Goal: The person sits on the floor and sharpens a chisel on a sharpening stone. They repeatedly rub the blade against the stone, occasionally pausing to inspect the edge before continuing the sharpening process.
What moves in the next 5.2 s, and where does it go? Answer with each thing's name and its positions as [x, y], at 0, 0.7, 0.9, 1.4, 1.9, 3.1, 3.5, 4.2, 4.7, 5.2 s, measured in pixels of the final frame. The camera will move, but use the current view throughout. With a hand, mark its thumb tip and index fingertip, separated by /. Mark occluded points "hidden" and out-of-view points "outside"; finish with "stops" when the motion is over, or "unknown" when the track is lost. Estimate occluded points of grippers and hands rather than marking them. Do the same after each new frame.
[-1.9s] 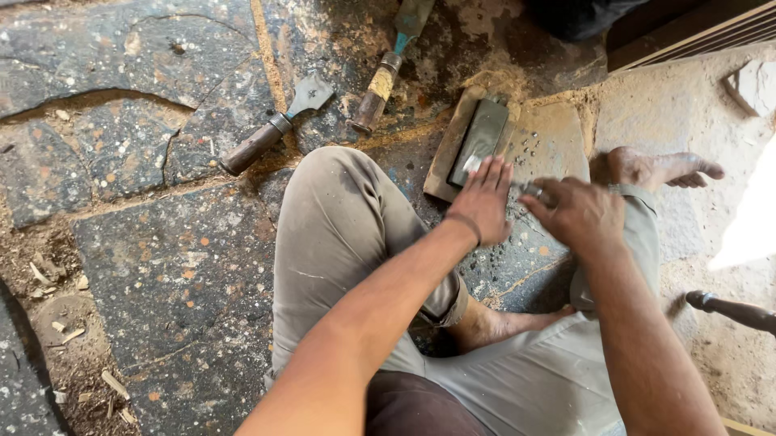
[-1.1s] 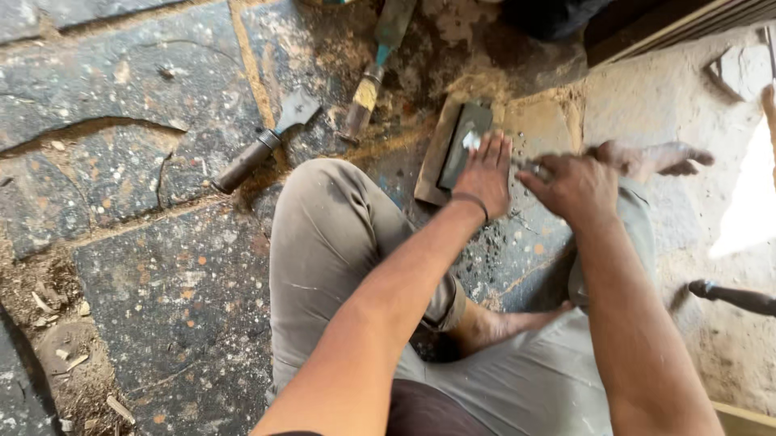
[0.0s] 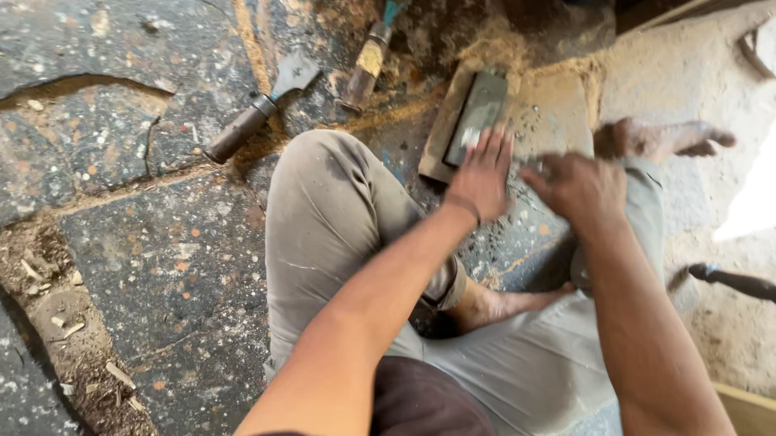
wide chisel with plain brown wooden handle: [524, 165] [512, 207] [519, 177] [524, 178] [518, 194] [503, 192] [500, 185] [491, 197] [480, 227] [473, 234]
left hand: [508, 205]/[504, 146] [498, 223]/[496, 167] [503, 226]/[495, 168] [497, 211]/[499, 160] [493, 213]/[498, 162] [482, 222]/[492, 180] [492, 220]/[483, 163] [484, 248]/[477, 184] [479, 249]/[469, 185] [483, 246]/[464, 190]
right hand: [521, 185]/[540, 171] [514, 211]/[532, 194] [511, 201]/[531, 185] [518, 200]/[538, 185] [513, 203]/[530, 193] [522, 205]/[502, 175] [514, 209]/[497, 178] [506, 218]/[495, 194] [500, 231]/[487, 201] [488, 242]/[480, 204]

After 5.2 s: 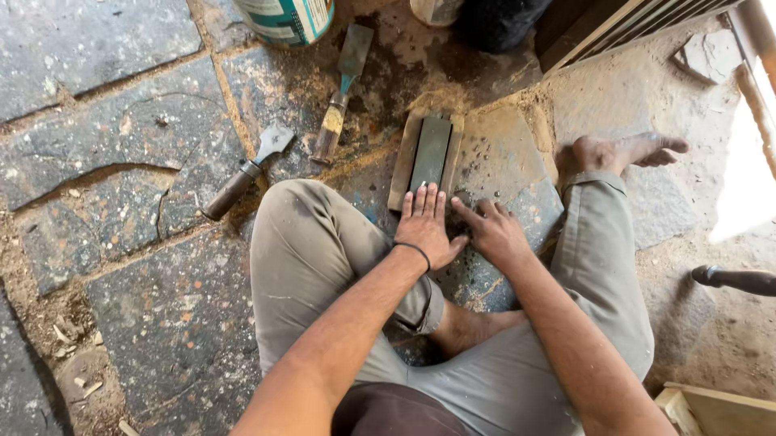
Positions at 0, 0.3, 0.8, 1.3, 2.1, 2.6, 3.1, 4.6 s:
wide chisel with plain brown wooden handle: [455, 218] [457, 221] [454, 211] [461, 176] [458, 188] [454, 213] [450, 223] [458, 214]
left hand: [465, 227]/[439, 180] [462, 232]/[441, 185] [455, 233]/[442, 179] [462, 215]/[446, 165] [463, 237]/[441, 177] [460, 242]/[441, 181] [466, 254]/[437, 193] [467, 241]/[445, 179]

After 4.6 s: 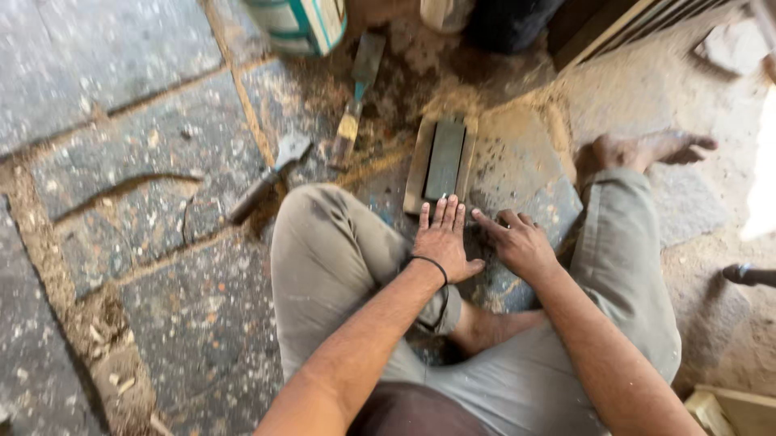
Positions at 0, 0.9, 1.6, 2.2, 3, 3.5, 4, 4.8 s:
wide chisel with plain brown wooden handle: [473, 225] [471, 207] [478, 220] [463, 212] [478, 260] [481, 271] [485, 234] [480, 210]
left hand: [483, 252]/[459, 190] [481, 245]/[453, 186] [482, 252]/[455, 192] [487, 250]/[458, 187] [445, 206]/[452, 210] [490, 246]/[483, 245] [453, 200]/[436, 163] [474, 233]/[440, 188]
right hand: [493, 228]/[476, 201] [482, 239]/[471, 195] [493, 230]/[470, 200] [499, 230]/[473, 200] [489, 282]/[473, 252] [485, 298]/[474, 270] [489, 261]/[485, 230] [488, 230]/[475, 210]

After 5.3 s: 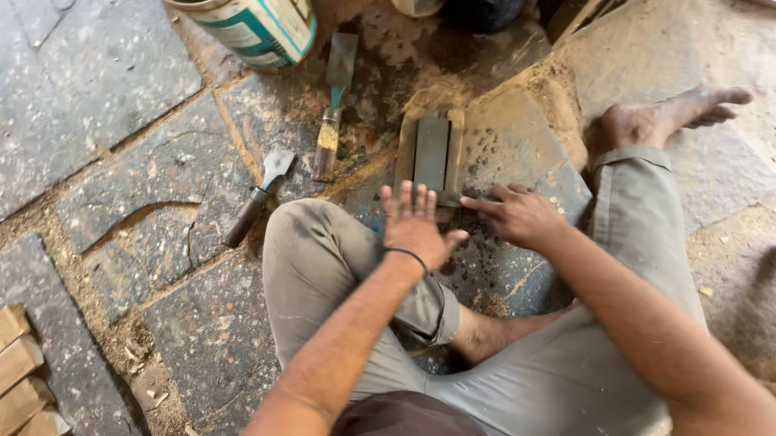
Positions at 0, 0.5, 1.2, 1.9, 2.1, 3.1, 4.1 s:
wide chisel with plain brown wooden handle: [467, 202] [452, 207] [457, 200] [467, 217] [464, 210] [476, 213] [451, 208]
left hand: [455, 236]/[420, 193] [458, 235]/[418, 193] [453, 238]/[418, 192] [454, 240]/[418, 193] [462, 238]/[431, 194] [456, 252]/[432, 191] [430, 237]/[413, 181]
right hand: [469, 220]/[450, 199] [469, 220]/[450, 201] [465, 217]/[456, 198] [466, 225]/[452, 209] [475, 227]/[460, 212] [476, 226]/[460, 208] [461, 219]/[450, 202]

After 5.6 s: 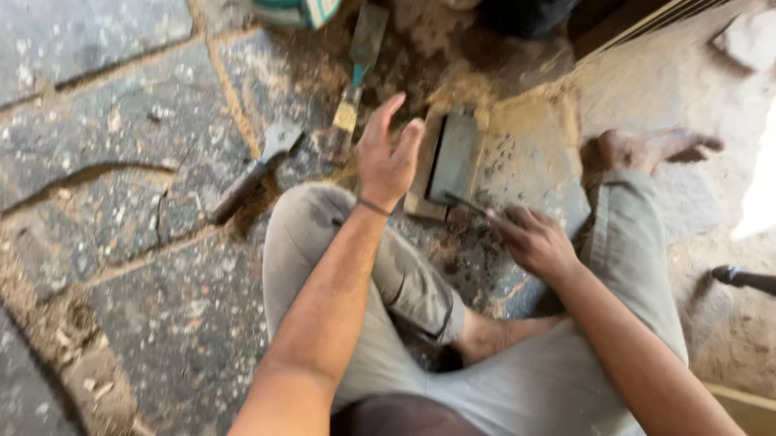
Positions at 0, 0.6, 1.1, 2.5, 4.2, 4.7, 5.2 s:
wide chisel with plain brown wooden handle: [487, 214] [456, 198] [480, 216] [462, 194] [476, 218] [460, 222] [456, 227]
left hand: [409, 126]/[389, 99] [405, 114]/[391, 88] [400, 117]/[389, 95] [400, 114]/[389, 95] [301, 26]/[308, 18] outside outside
right hand: [493, 228]/[474, 203] [460, 220]/[457, 191] [477, 226]/[477, 191] [473, 220]/[457, 188] [494, 223]/[475, 186] [462, 243]/[468, 202] [457, 246]/[459, 207]

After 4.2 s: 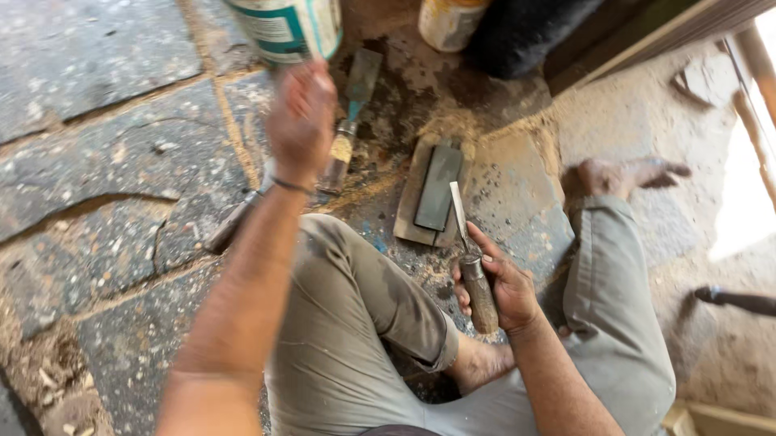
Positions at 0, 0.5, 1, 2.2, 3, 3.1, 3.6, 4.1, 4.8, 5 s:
wide chisel with plain brown wooden handle: [468, 252] [452, 254] [448, 260] [502, 238] [532, 234] [548, 240] [554, 221] [505, 205] [513, 185] [508, 203]
left hand: [313, 67]/[318, 59] outside outside [487, 251]/[489, 208] [494, 232]/[490, 188] [480, 224]/[460, 175] [459, 230]/[431, 188] [502, 241]/[498, 194] [506, 212]/[501, 167] [507, 217]/[496, 180]
right hand: [486, 258]/[467, 221] [453, 275]/[460, 235] [449, 279]/[451, 239] [524, 246]/[524, 225] [561, 248]/[558, 244] [571, 245]/[567, 243] [577, 235]/[579, 227] [527, 232]/[531, 216] [543, 200]/[547, 188] [539, 198]/[542, 183]

